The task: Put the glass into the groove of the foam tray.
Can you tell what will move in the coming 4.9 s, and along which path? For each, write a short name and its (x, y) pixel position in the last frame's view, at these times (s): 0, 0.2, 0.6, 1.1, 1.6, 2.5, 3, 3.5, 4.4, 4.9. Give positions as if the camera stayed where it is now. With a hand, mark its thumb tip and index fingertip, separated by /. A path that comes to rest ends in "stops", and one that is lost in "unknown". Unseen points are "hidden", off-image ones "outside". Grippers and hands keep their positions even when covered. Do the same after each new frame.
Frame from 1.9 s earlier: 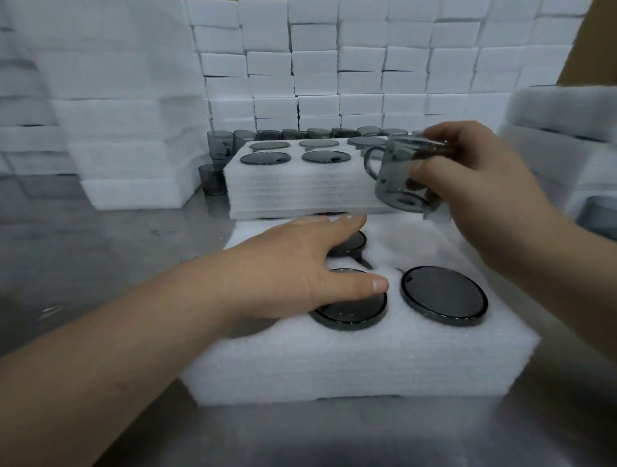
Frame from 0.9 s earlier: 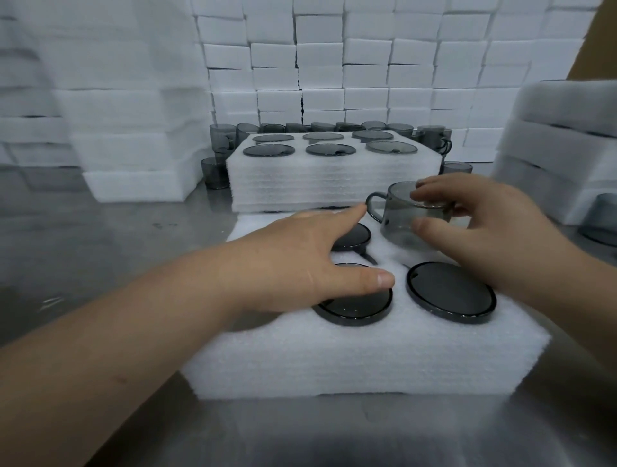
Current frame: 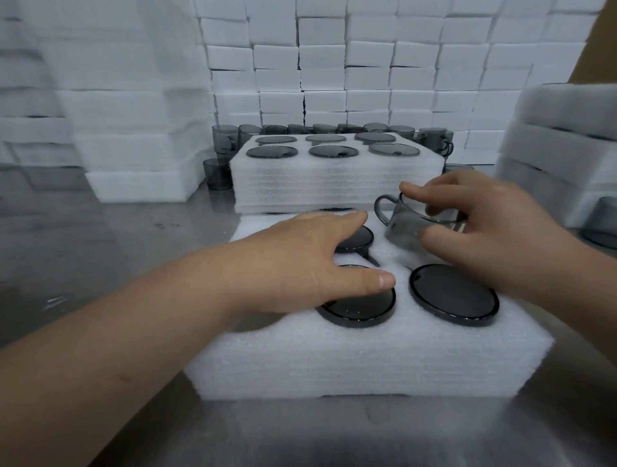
smoky gray glass mug: (420, 222) (421, 223) (419, 225) (420, 222) (426, 216) (422, 229) (419, 225) (428, 210) (419, 210) (417, 220)
left hand: (399, 281)/(370, 205) (394, 280)/(371, 206) (396, 281)/(375, 207) (402, 282)/(385, 223) (411, 286)/(383, 243) (407, 285)/(387, 235) (400, 283)/(386, 233) (397, 279)/(385, 230) (395, 275)/(386, 231) (394, 273)/(383, 233)
right hand: (418, 226)/(385, 181) (416, 227)/(383, 184) (414, 224)/(384, 186) (413, 225)/(386, 187) (416, 220)/(391, 180) (424, 183)/(395, 208) (407, 226)/(399, 177) (403, 242)/(430, 177) (414, 232)/(422, 137) (409, 210)/(429, 212)

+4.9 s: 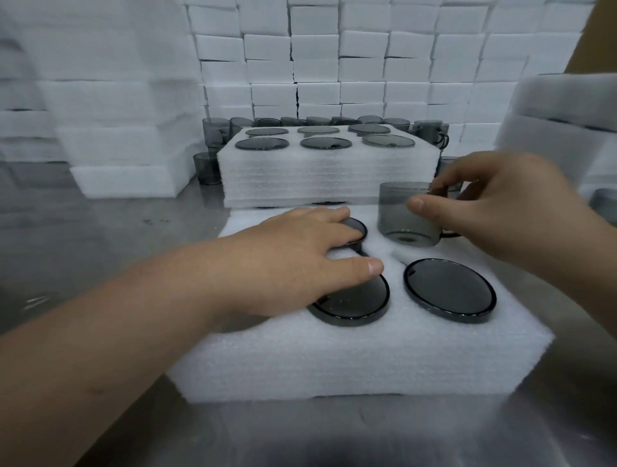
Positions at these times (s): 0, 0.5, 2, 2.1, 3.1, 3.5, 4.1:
smoky gray glass mug: (412, 214) (410, 218) hidden (411, 233) (398, 223) stops
smoky gray glass mug: (452, 168) (452, 168) (452, 168) (452, 168) (452, 168) (450, 186) (448, 199)
left hand: (388, 269)/(378, 227) (386, 269)/(376, 227) (385, 268)/(379, 227) (385, 266)/(378, 227) (390, 268)/(384, 211) (400, 274)/(388, 205) (393, 270)/(387, 207)
right hand: (404, 202)/(424, 205) (411, 206)/(410, 215) unknown

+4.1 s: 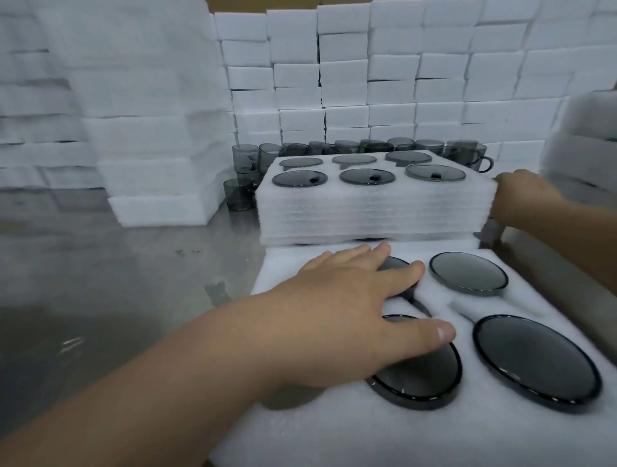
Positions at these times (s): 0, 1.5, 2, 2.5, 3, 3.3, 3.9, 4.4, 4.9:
smoky gray glass mug: (494, 227) (405, 226) (401, 210) (399, 225) (405, 221) (418, 210) (404, 204) (403, 211) (404, 222)
left hand: (458, 328)/(439, 248) (461, 273)/(406, 207) (437, 213)/(436, 230) (357, 174)/(417, 220) (352, 174)/(381, 230) (372, 186)/(386, 231) (397, 209)/(366, 201) (443, 257)/(372, 166) (448, 284)/(389, 155)
right hand: (494, 203)/(500, 203) (450, 223)/(441, 166) (443, 257)/(434, 159) (430, 251)/(413, 150) (448, 231)/(413, 145) (447, 215)/(418, 155) (418, 249)/(399, 154) (459, 215)/(423, 239) (409, 242)/(419, 213)

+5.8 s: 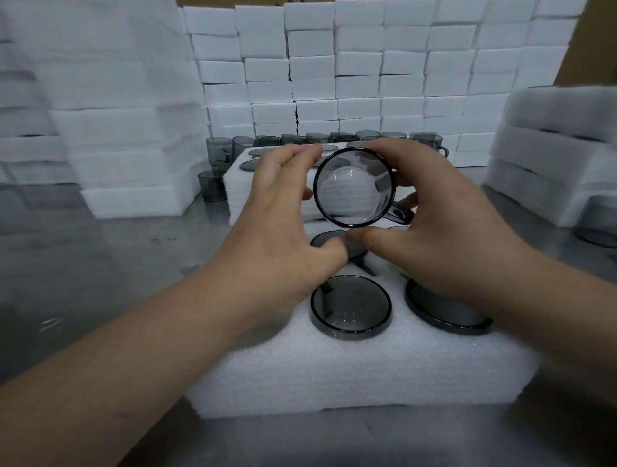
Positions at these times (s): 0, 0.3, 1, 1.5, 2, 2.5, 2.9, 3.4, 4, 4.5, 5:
smoky gray glass mug: (354, 188) (355, 193) (364, 179) (354, 173) (330, 169) (329, 178) (342, 183) (352, 188) (337, 182) (332, 181) (336, 177)
left hand: (364, 243)/(333, 140) (357, 241)/(344, 141) (382, 227)/(335, 154) (368, 206)/(345, 158) (320, 166)/(311, 152) (292, 148)/(295, 145) (264, 144)/(329, 158) (349, 190)/(356, 191) (315, 151)/(323, 160) (303, 144)/(320, 174) (297, 145)/(315, 149)
right hand: (344, 232)/(338, 142) (354, 232)/(342, 144) (348, 232)/(365, 151) (336, 231)/(350, 127) (390, 207)/(368, 107) (362, 192)/(375, 111) (354, 203)/(367, 113) (346, 209)/(369, 112) (343, 236)/(357, 117) (334, 235)/(350, 122) (341, 217)/(341, 145)

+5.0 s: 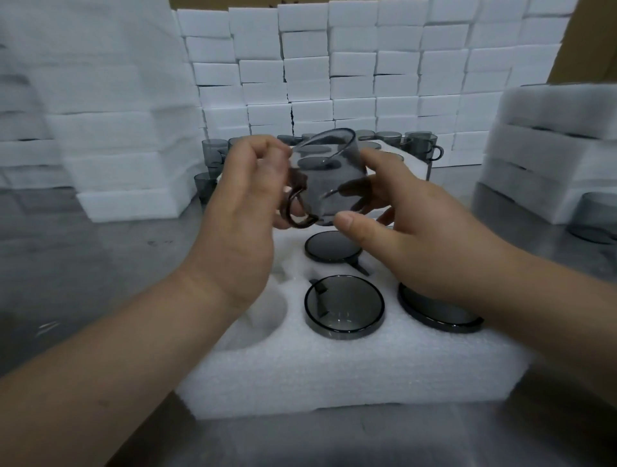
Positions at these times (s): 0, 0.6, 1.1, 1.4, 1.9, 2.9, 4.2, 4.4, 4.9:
smoky gray glass mug: (328, 178) (319, 189) (253, 201) (251, 217) (255, 229) (261, 238) (264, 249) (264, 249) (266, 257)
left hand: (287, 147)/(306, 150) (301, 177)/(310, 119) (245, 188)/(246, 158) (245, 205)/(249, 163) (253, 228)/(268, 177) (264, 223)/(275, 195) (293, 216)/(318, 216) (294, 228)/(319, 218) (298, 241)/(321, 237)
right hand: (333, 217)/(333, 146) (330, 219)/(316, 153) (341, 230)/(301, 181) (327, 232)/(300, 190) (325, 241)/(296, 203) (322, 247)/(294, 221) (322, 249)/(292, 227) (320, 247)/(291, 227) (317, 248)/(287, 235)

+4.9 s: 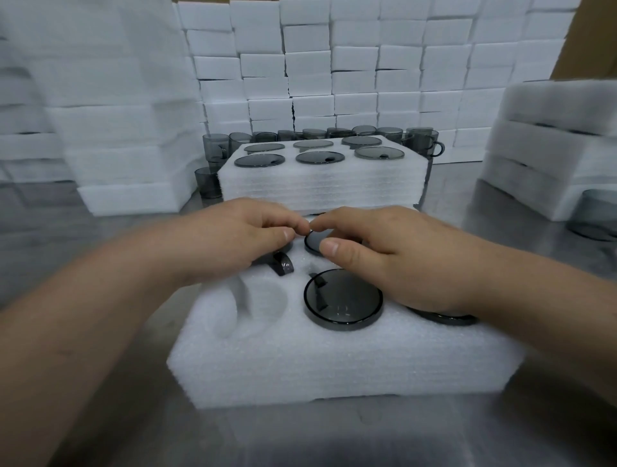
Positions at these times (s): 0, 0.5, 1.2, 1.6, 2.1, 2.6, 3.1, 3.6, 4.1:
left hand: (297, 235)/(321, 232) (326, 232)/(327, 213) (271, 192)/(277, 224) (286, 209)/(280, 235) (296, 246)/(299, 228) (299, 262)/(308, 242) (307, 193)/(317, 212) (366, 272)/(363, 220) (371, 291)/(355, 221)
right hand: (316, 241)/(287, 229) (314, 242)/(287, 234) (316, 242)/(294, 231) (315, 242)/(293, 231) (316, 242)/(293, 237) (315, 242)/(291, 238) (315, 244)/(290, 230) (364, 216)/(339, 224) (432, 126)/(409, 126)

